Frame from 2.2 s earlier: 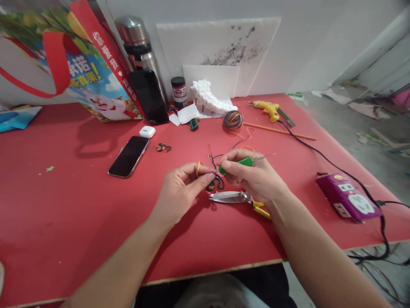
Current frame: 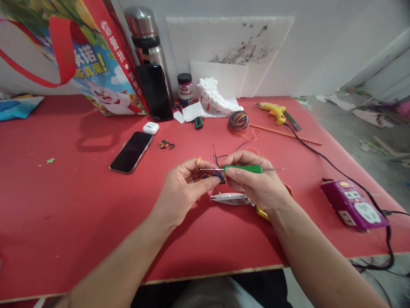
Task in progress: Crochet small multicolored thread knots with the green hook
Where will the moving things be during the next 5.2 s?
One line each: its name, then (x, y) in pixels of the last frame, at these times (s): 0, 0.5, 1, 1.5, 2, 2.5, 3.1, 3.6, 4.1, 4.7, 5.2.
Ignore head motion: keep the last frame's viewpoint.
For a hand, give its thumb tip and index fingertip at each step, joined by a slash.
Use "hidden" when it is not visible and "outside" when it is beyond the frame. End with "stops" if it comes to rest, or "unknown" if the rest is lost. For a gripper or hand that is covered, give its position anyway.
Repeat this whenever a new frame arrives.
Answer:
green crochet hook: (243, 169) (243, 169) (237, 163) (239, 167) (240, 171) (241, 169) (240, 169) (239, 165) (238, 183) (233, 201) (228, 204)
small multicolored crochet piece: (215, 180) (217, 182) (212, 179) (213, 179) (213, 179) (214, 178) (216, 176) (211, 176) (214, 187) (207, 205) (204, 206)
left hand: (226, 179)/(217, 171) (225, 172)/(219, 177) (219, 165)/(213, 171) (221, 166)/(212, 172) (221, 166)/(213, 171) (220, 166)/(214, 172) (225, 174)/(216, 166) (187, 145)/(185, 152) (211, 182)/(213, 182) (208, 199)/(199, 193) (208, 193)/(198, 191)
right hand: (224, 169)/(225, 167) (221, 171)/(223, 168) (218, 173)/(218, 174) (223, 169)/(228, 172) (220, 177)/(219, 166) (220, 168)/(219, 165) (220, 169)/(222, 168) (221, 166)/(224, 166) (219, 177)/(220, 181) (215, 195)/(215, 199) (208, 198)/(207, 204)

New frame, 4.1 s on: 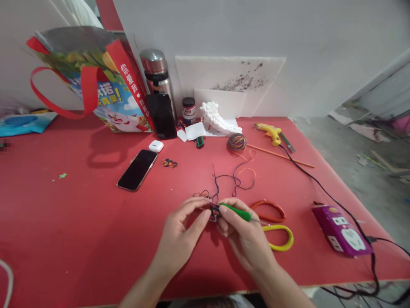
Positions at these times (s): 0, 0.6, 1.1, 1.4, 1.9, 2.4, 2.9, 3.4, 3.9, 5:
green crochet hook: (236, 211) (231, 226) (226, 228) (224, 229) (225, 227) (226, 225) (229, 223) (228, 222) (225, 235) (185, 264)
small multicolored crochet piece: (214, 213) (208, 229) (205, 229) (204, 229) (201, 229) (200, 236) (199, 242) (201, 239) (197, 239) (173, 240)
left hand: (212, 209)/(214, 207) (209, 225)/(200, 216) (209, 219)/(200, 213) (207, 224)/(198, 211) (204, 221)/(200, 211) (206, 219)/(201, 215) (206, 226)/(202, 218) (205, 222)/(204, 218) (204, 224)/(201, 227) (175, 229)/(175, 231)
right hand: (219, 205)/(220, 206) (215, 220)/(215, 222) (208, 222)/(207, 226) (208, 223)/(207, 226) (209, 222)/(207, 226) (211, 221)/(209, 223) (215, 223)/(214, 224) (213, 223)/(212, 224) (205, 233)/(201, 230) (285, 241)/(264, 225)

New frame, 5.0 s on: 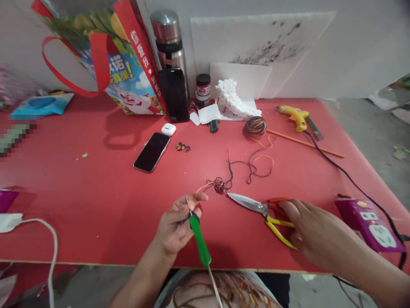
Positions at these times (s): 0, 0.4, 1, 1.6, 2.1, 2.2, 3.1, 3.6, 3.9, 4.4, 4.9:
green crochet hook: (200, 240) (209, 220) (213, 219) (217, 230) (221, 239) (222, 239) (222, 240) (221, 240) (222, 240) (220, 246) (222, 246)
small multicolored crochet piece: (188, 218) (198, 210) (203, 206) (200, 212) (203, 214) (204, 214) (203, 215) (202, 214) (202, 214) (199, 218) (198, 220)
scissors with yellow and red handles: (265, 210) (270, 208) (271, 226) (251, 222) (248, 209) (247, 209) (246, 209) (253, 215) (264, 211) (284, 203) (284, 203)
left hand: (190, 209)/(190, 211) (208, 200)/(204, 208) (205, 190)/(211, 202) (203, 186)/(217, 184) (204, 185)/(223, 185) (205, 184)/(224, 185) (204, 185)/(224, 187) (203, 183)/(223, 187) (201, 182)/(221, 186) (198, 184)/(218, 194) (196, 189)/(210, 188)
right hand: (297, 227)/(276, 211) (294, 234)/(290, 228) (280, 267)/(269, 236) (253, 248)/(278, 237) (249, 231)/(271, 227) (248, 230)/(270, 226) (248, 230)/(267, 226) (252, 232)/(278, 226) unknown

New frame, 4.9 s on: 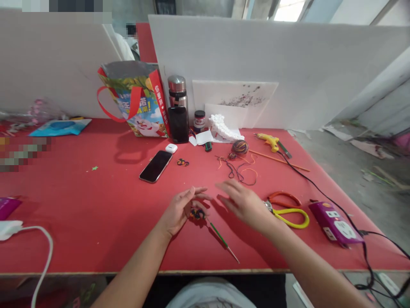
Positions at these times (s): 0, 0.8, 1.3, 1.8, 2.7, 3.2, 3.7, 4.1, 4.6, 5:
green crochet hook: (218, 235) (237, 191) (238, 192) (239, 185) (241, 182) (241, 183) (237, 184) (232, 190) (236, 191) (230, 191)
small multicolored crochet piece: (198, 214) (206, 176) (213, 182) (213, 181) (215, 176) (216, 179) (215, 182) (211, 183) stops
left hand: (197, 186)/(208, 190) (211, 171)/(207, 149) (217, 179)/(210, 153) (215, 178)/(210, 152) (216, 173)/(214, 172) (216, 172)/(209, 175) (219, 174)/(212, 175) (218, 175)/(209, 174) stops
right hand: (222, 194)/(213, 184) (216, 178)/(213, 177) (218, 181)/(212, 172) (219, 179)/(217, 167) (223, 175)/(221, 171) (221, 175)/(221, 174) (219, 179)/(218, 177) (216, 183)/(213, 179) stops

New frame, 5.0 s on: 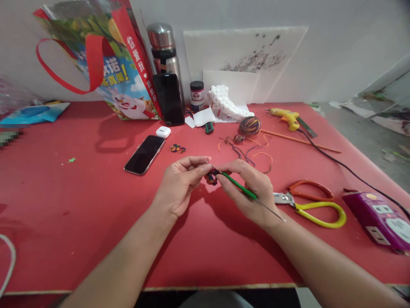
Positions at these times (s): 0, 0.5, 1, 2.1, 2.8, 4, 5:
green crochet hook: (240, 187) (239, 186) (238, 184) (246, 185) (222, 187) stops
small multicolored crochet piece: (211, 175) (212, 176) (215, 176) (211, 168) (209, 168) (216, 178) (208, 178)
left hand: (218, 165)/(208, 160) (222, 168)/(211, 166) (223, 169)/(215, 165) (218, 164)/(210, 165) (215, 166)/(204, 164) (227, 173)/(219, 175) (218, 174)/(221, 180)

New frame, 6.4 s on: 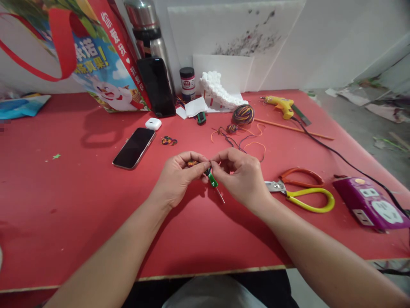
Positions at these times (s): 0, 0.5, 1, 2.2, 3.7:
small multicolored crochet piece: (199, 166) (191, 165) (191, 164) (191, 162) (200, 171)
left hand: (215, 165)/(206, 165) (206, 165)/(204, 164) (209, 166)/(206, 166) (215, 168)/(208, 161) (216, 178)/(210, 173)

